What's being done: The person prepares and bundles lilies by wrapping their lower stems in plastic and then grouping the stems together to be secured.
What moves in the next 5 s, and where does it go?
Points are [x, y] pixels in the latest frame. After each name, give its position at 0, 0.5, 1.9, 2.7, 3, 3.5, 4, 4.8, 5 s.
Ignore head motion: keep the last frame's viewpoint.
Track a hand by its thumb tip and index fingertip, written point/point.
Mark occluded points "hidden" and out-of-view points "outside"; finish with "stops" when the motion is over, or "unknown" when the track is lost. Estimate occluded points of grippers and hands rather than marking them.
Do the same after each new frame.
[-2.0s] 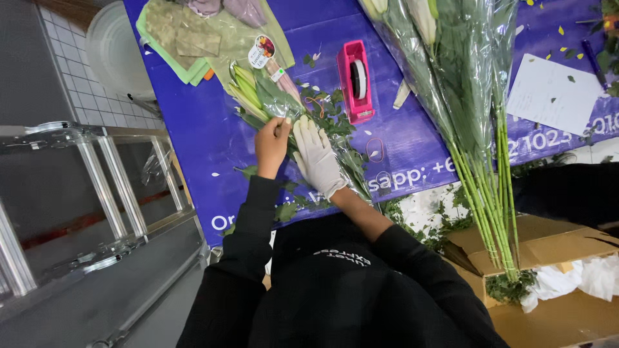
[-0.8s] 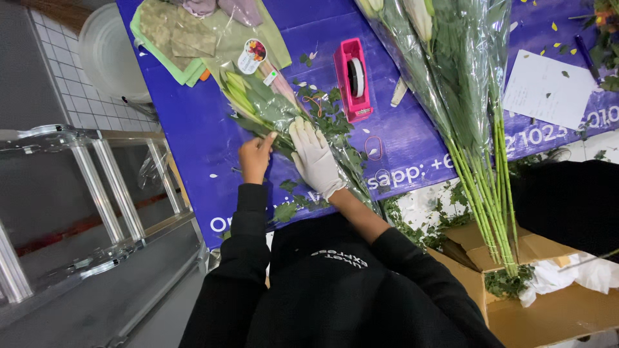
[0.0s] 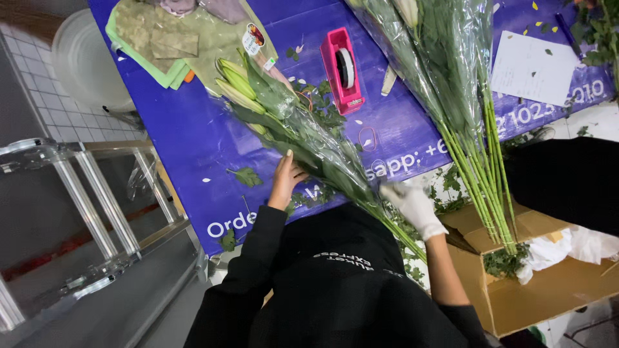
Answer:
sleeved lily bunch with green buds: [315, 147] [326, 151] [324, 132] [341, 149] [349, 153] [349, 153] [349, 153] [350, 154] [346, 149]
left hand: [291, 152]/[296, 153] [290, 148]/[303, 148] [397, 217]/[393, 219] [411, 242]/[413, 234] [437, 319]/[448, 312] [446, 305]/[449, 301] [432, 314]/[432, 313] [407, 235]/[410, 224] [404, 231]/[401, 221]
right hand: [380, 197]/[384, 196] [395, 241]/[406, 238] [454, 291]/[456, 283] [474, 297]/[468, 272] [505, 315]/[496, 272] [510, 293]/[511, 286] [486, 292]/[473, 272] [427, 248]/[428, 249] [424, 247]/[423, 250]

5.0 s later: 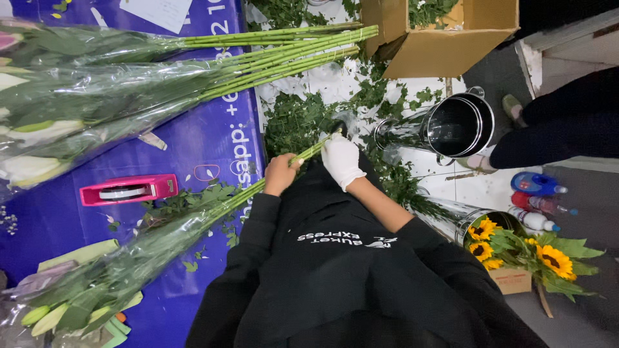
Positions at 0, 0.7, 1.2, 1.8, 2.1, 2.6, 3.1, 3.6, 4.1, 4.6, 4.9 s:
thin rubber band: hidden [335, 134] [340, 139] [355, 144] [358, 143] [350, 141] [359, 141] [365, 142] [360, 149] [359, 147] [365, 142]
left hand: [302, 163]/[297, 158] [303, 163]/[298, 159] [303, 164]/[300, 161] [312, 171]/[310, 166] [310, 171]/[311, 169] [308, 164]/[309, 165] [313, 171]/[314, 169] [315, 172]/[314, 166] [312, 167]/[310, 179] [314, 166]/[313, 176] [316, 170]/[317, 169]
right hand: [323, 148]/[326, 149] [324, 147]/[328, 148] [333, 145]/[335, 141] [356, 129]/[363, 129] [359, 133]/[363, 135] [351, 152]/[356, 150] [359, 126]/[366, 126] [380, 129]/[389, 132] [367, 155]/[374, 152] [364, 144]/[370, 147] [370, 138]/[378, 141]

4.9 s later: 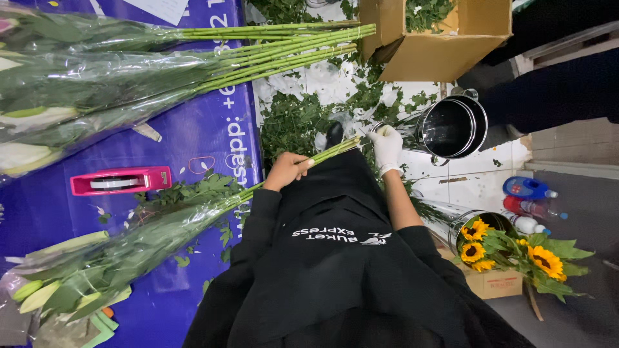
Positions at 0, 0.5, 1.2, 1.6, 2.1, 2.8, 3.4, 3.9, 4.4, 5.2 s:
thin rubber band: [362, 137] [363, 135] hidden hidden hidden [194, 138] stops
thin rubber band: hidden hidden hidden hidden hidden hidden hidden [350, 102] [350, 102] [354, 85]
left hand: [313, 164]/[314, 164] [314, 163]/[315, 161] [316, 167]/[311, 162] [322, 157]/[320, 144] [327, 136]/[330, 136] [219, 147]/[192, 143] [257, 73]/[263, 81] [266, 99]/[267, 103] [310, 112]/[311, 100] [313, 93]/[312, 84]
right hand: [366, 134]/[375, 137] [368, 122]/[378, 138] [403, 131]/[401, 141] [402, 132]/[372, 140] [374, 133]/[356, 138] [392, 121]/[385, 118] [368, 110]/[366, 106] [377, 118]/[387, 101] [362, 117]/[368, 95] [351, 95]/[358, 90]

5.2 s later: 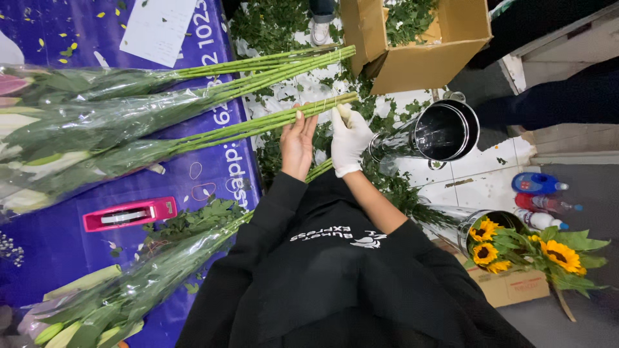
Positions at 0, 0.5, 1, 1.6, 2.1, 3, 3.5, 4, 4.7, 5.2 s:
thin rubber band: [336, 102] [337, 104] [337, 106] [347, 111] [364, 115] [374, 128] hidden hidden [252, 168] hidden
left hand: [299, 113]/[299, 105] [298, 110]/[299, 104] [297, 109]/[299, 103] [301, 116]/[302, 111] [304, 118]/[305, 118] [302, 116]/[301, 117] [306, 126]/[305, 130] [331, 157]/[329, 151] [254, 169]/[251, 167] [280, 129]/[276, 124]
right hand: [335, 111]/[341, 106] [339, 114]/[338, 112] [337, 121]/[338, 119] [354, 115]/[357, 114] [377, 111]/[376, 115] [381, 132]/[399, 129] [445, 82]/[447, 95] [326, 151]/[321, 139] [330, 119]/[330, 104] [375, 23]/[365, 38]

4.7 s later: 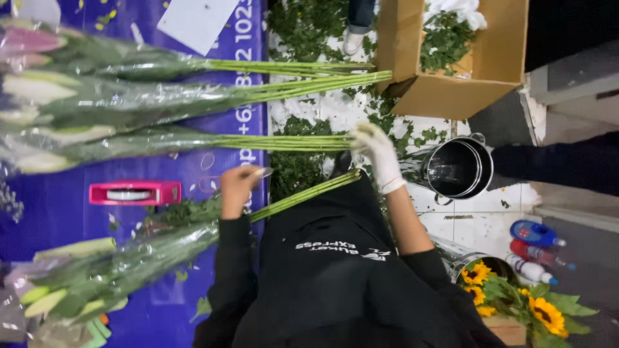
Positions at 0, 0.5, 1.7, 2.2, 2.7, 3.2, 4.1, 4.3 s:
large sleeved white lily bunch: [162, 102] [180, 100] [185, 129] [180, 133] [180, 136] [167, 132] [162, 112] [162, 112]
thin rubber band: [264, 172] hidden [212, 177] stops
thin rubber band: hidden [379, 78] [402, 150] [406, 163] [437, 181] hidden hidden [237, 183]
left hand: [266, 174]/[263, 171] [300, 141]/[297, 134] [337, 141]/[342, 137] [336, 150]/[343, 144] [333, 151]/[339, 146] [330, 149]/[338, 146] [224, 179]/[229, 168] [211, 196]/[212, 189]
right hand: [352, 143]/[355, 127] [416, 58]/[402, 68] [412, 147]/[402, 147] [435, 162]/[423, 165] [458, 194]/[454, 194] [576, 193]/[560, 204] [275, 182]/[264, 159] [309, 151]/[302, 116]

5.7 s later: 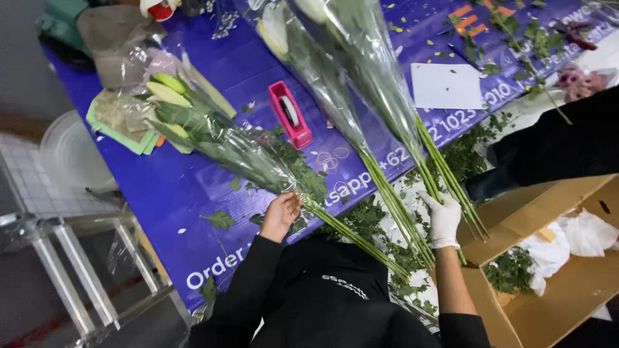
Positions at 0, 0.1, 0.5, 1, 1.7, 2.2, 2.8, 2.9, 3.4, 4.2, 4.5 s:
slim sleeved white lily bunch: [339, 111] [339, 111] [339, 111] [348, 132] [353, 120] [362, 125] stops
large sleeved white lily bunch: [387, 97] [375, 97] [344, 103] [341, 112] [347, 110] [352, 115] [332, 122] stops
left hand: [295, 193]/[299, 190] [295, 192]/[300, 188] [292, 194]/[296, 190] [297, 192]/[300, 188] [337, 200]/[340, 197] [383, 194]/[382, 184] [364, 214]/[376, 193] [365, 213]/[375, 194] [370, 214]/[370, 196] [367, 208]/[360, 195] [365, 208]/[363, 202]
right hand: [419, 192]/[426, 202] [405, 189]/[412, 199] [390, 190]/[399, 189] [383, 202]/[395, 192] [439, 234]/[436, 246] [427, 256]/[424, 248] [392, 225]/[384, 214] [393, 227]/[387, 215] [387, 217]/[388, 217] [402, 221]/[407, 212] [414, 216]/[413, 212]

